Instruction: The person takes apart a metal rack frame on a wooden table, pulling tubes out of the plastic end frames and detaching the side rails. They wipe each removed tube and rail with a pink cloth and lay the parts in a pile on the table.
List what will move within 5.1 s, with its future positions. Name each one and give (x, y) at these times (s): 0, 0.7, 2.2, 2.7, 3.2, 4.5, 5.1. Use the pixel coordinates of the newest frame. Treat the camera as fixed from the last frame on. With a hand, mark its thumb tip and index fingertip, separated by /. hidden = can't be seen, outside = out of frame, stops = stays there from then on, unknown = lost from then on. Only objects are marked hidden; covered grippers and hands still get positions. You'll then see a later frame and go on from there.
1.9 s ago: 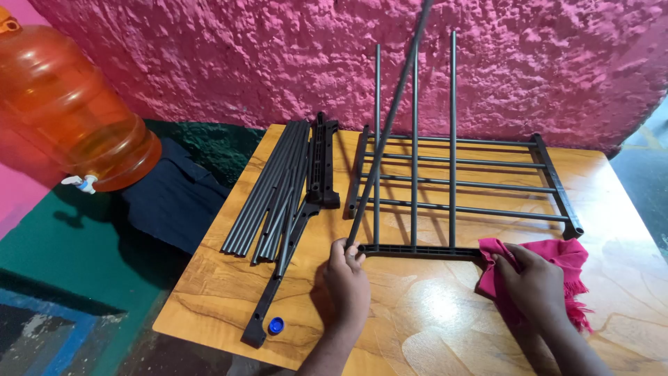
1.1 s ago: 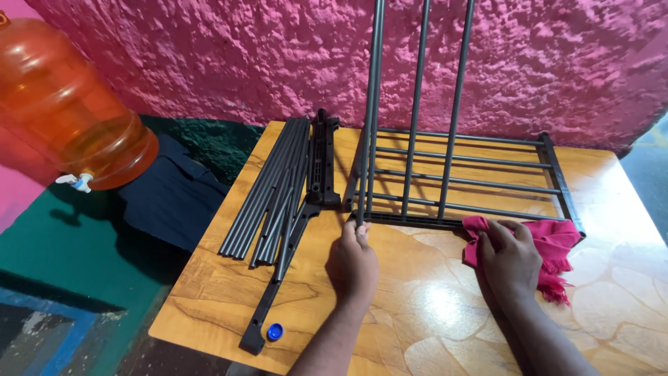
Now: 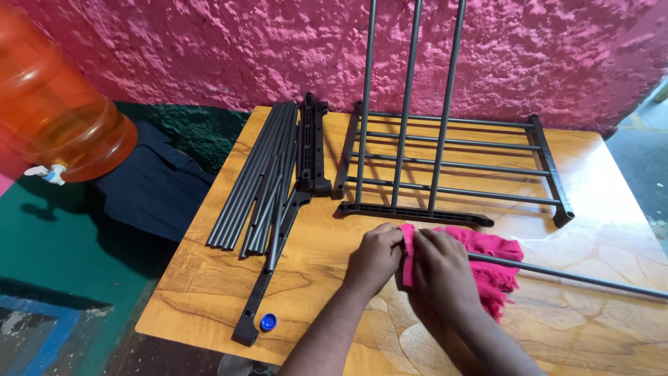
pink cloth: (478, 261) (532, 265) (540, 268) (529, 273) (544, 278) (458, 298) (474, 298)
dark grey metal tube: (532, 268) (443, 242) (510, 156) (476, 258) (477, 251) (502, 248) (502, 252)
left hand: (402, 239)/(409, 235) (330, 201)/(320, 198) (433, 217)/(434, 201) (437, 263)/(443, 246) (372, 249)/(373, 242) (386, 238)/(390, 235) (385, 240)/(388, 237)
right hand: (414, 256)/(416, 231) (449, 260)/(461, 247) (488, 257)/(496, 229) (447, 268)/(451, 246) (489, 255)/(487, 238) (530, 276)/(533, 280) (487, 280)/(510, 270)

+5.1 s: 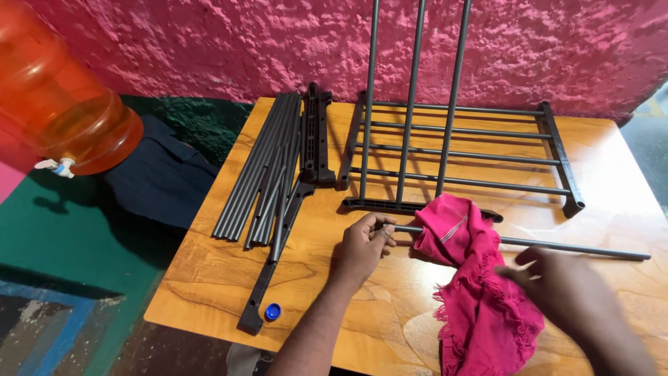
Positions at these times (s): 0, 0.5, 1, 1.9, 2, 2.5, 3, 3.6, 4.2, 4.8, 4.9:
pink cloth: (482, 287) (523, 288) (592, 329) (474, 255) (489, 254) (506, 280) (455, 280) (457, 297) (460, 288) (520, 275) (533, 275)
dark grey metal tube: (514, 241) (453, 234) (517, 240) (508, 246) (467, 238) (382, 222) (299, 164) (568, 212) (538, 235) (521, 270) (463, 242)
left hand: (393, 228)/(396, 225) (392, 228)/(396, 227) (393, 228)/(397, 226) (372, 225)/(375, 210) (348, 211)/(345, 199) (420, 234)/(420, 232) (339, 202)/(338, 180) (455, 232)/(468, 222) (414, 241)/(420, 236) (383, 220)/(391, 218) (334, 201)/(338, 198)
right hand: (496, 270)/(520, 260) (569, 262)/(561, 239) (623, 244)/(627, 218) (411, 246)/(416, 221) (425, 252)/(435, 222) (434, 263)/(445, 231) (453, 267)/(454, 237) (445, 260)/(451, 247) (458, 258)/(466, 247) (453, 258)/(451, 228) (468, 254)/(465, 227)

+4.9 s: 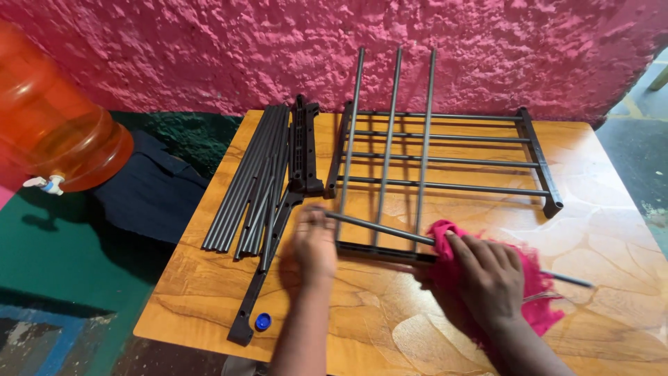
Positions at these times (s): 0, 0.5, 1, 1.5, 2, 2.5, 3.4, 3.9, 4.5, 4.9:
pink cloth: (517, 277) (515, 279) (505, 283) (467, 259) (499, 288) (478, 266) (511, 241) (487, 248) (506, 261) (616, 279)
dark grey metal tube: (449, 247) (377, 225) (310, 200) (401, 185) (505, 223) (499, 227) (423, 222) (369, 229) (363, 223) (365, 224)
left hand: (321, 210)/(326, 207) (383, 226)/(390, 230) (421, 245)/(423, 238) (400, 236)/(400, 213) (415, 263)/(424, 237) (414, 245)/(414, 240) (299, 206)/(296, 201) (390, 228)/(393, 223) (369, 220)/(370, 214) (385, 231)/(390, 225)
right hand: (454, 258)/(450, 231) (456, 256)/(446, 233) (462, 265)/(448, 242) (457, 264)/(477, 242) (438, 272)/(430, 242) (462, 262)/(490, 235) (502, 234)/(496, 215) (465, 252)/(457, 230) (518, 246)/(518, 221) (514, 260)/(521, 233)

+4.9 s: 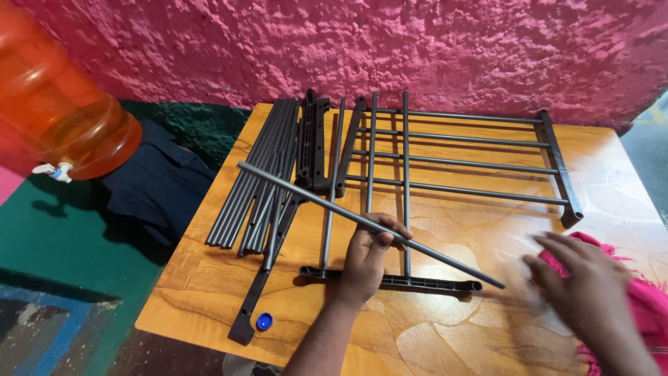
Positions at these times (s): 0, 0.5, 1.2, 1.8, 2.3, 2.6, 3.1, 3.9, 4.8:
pink cloth: (631, 292) (603, 293) stops
dark grey metal tube: (371, 225) (398, 196) (482, 156) (611, 181) (588, 129) (579, 128) (589, 122) (568, 113) (567, 134)
black plastic end frame with tubes attached: (371, 178) (366, 186) (389, 124) (432, 109) (438, 109) (441, 110) (443, 108) (435, 107) (438, 117)
left hand: (390, 233)/(395, 226) (344, 237)/(321, 226) (353, 214)/(345, 211) (375, 195)/(365, 192) (377, 198)/(367, 194) (376, 199)/(368, 196) (375, 215)/(375, 205) (375, 205)/(373, 203) (372, 211)/(374, 212)
right hand: (522, 266)/(531, 239) (464, 268)/(468, 261) (503, 240)/(509, 241) (559, 205)/(572, 197) (512, 202)/(521, 192) (501, 213)/(504, 205) (496, 228)/(495, 218) (490, 220)/(487, 212) (456, 224)/(472, 209)

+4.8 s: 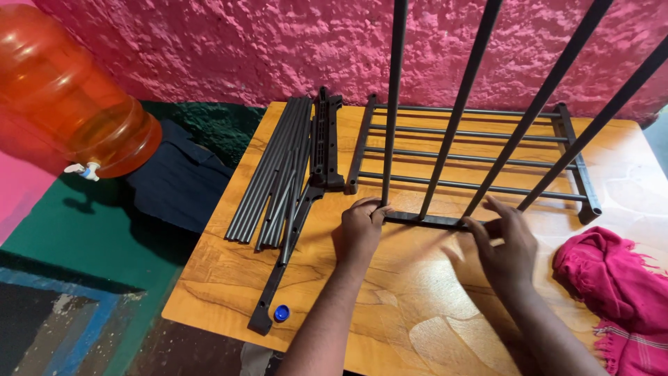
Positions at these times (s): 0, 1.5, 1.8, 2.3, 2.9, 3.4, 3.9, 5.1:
dark grey metal tube: (592, 129) (579, 105) (567, 95) (559, 97) (559, 96) (547, 116) stops
black plastic end frame with tubes attached: (456, 113) (445, 98) (439, 92) (439, 91) (437, 93) (433, 109) stops
black plastic end rail with holes: (284, 259) (284, 259) (284, 259) (284, 259) (284, 259) (284, 259) (278, 257) (348, 231)
left hand: (387, 207)/(389, 208) (410, 205)/(405, 200) (414, 211)/(403, 196) (416, 211)/(403, 195) (404, 202)/(397, 191) (232, 226)/(228, 220) (279, 215)/(271, 208) (369, 212)/(382, 205)
right hand: (472, 221)/(490, 206) (454, 204)/(461, 198) (452, 201)/(466, 192) (458, 202)/(462, 198) (462, 202)/(462, 201) (459, 203)/(459, 199) (460, 202)/(460, 199) (478, 196)/(477, 197)

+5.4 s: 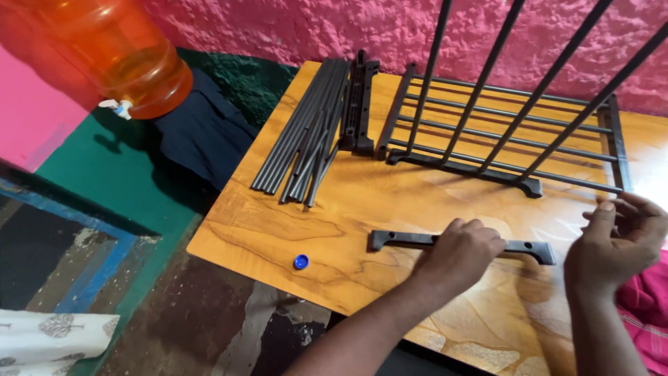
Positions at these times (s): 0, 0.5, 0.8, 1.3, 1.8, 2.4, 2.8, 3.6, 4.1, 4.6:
pink cloth: (645, 308) (653, 259) (555, 279) (559, 276) (666, 306) (549, 258) (531, 256) outside (527, 266) (653, 303)
black plastic end rail with holes: (461, 244) (476, 251) (511, 245) (532, 243) (529, 240) (527, 243) (533, 241) (520, 244) (530, 240) (525, 241)
left hand: (488, 251)/(496, 249) (399, 255)/(394, 225) (418, 243)/(425, 212) (444, 247)/(435, 199) (443, 243)/(447, 212) (431, 232)/(441, 209) (430, 234)/(435, 201) (433, 232)/(442, 217) (436, 238)/(438, 199) (437, 237)/(438, 215)
right hand: (605, 213)/(616, 206) (628, 263)/(634, 254) (480, 243)/(495, 217) (479, 254)/(482, 224) (592, 273)/(601, 246) (463, 249)/(474, 220) (436, 241)/(442, 222) (663, 284)/outside (442, 243)/(447, 216) (563, 259)/(556, 233)

